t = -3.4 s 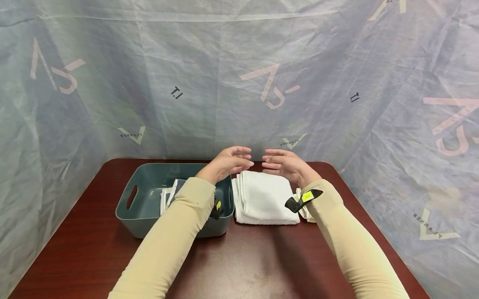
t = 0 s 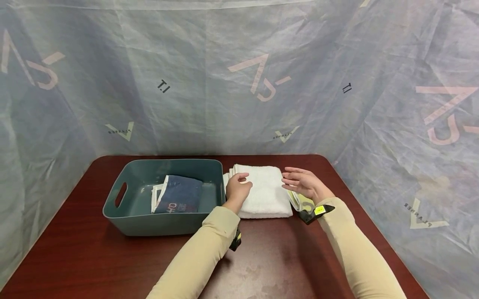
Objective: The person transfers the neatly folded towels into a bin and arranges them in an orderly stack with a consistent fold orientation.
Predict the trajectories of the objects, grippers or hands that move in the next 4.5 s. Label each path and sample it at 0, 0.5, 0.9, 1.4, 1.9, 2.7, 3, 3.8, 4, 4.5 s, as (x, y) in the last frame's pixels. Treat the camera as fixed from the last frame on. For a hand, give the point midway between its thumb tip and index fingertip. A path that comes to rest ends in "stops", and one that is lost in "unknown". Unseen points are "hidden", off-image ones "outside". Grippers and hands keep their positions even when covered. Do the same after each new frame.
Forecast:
folded white towel: (262, 192) (262, 192) (262, 192) (262, 192) (262, 192) (261, 190) (262, 190) (264, 187) (265, 186) (269, 183)
left hand: (250, 178) (246, 182) (245, 185) (237, 185) (233, 188) (237, 189) (238, 188) (238, 184) (239, 183) (244, 180)
right hand: (288, 172) (290, 176) (292, 181) (291, 188) (286, 190) (285, 189) (287, 189) (291, 184) (292, 184) (296, 183)

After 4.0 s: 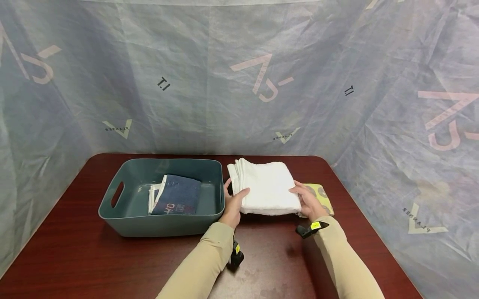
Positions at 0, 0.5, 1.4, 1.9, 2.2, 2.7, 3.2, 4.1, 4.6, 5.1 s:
folded white towel: (266, 188) (270, 185) (273, 180) (274, 177) (274, 175) (274, 172) (276, 170) (275, 167) (273, 165) hidden
left hand: (239, 184) (244, 181) (246, 175) (248, 172) (247, 169) (247, 166) (247, 163) (245, 159) (243, 157) unknown
right hand: (292, 186) (296, 185) (300, 178) (302, 175) (302, 172) (303, 169) (303, 167) stops

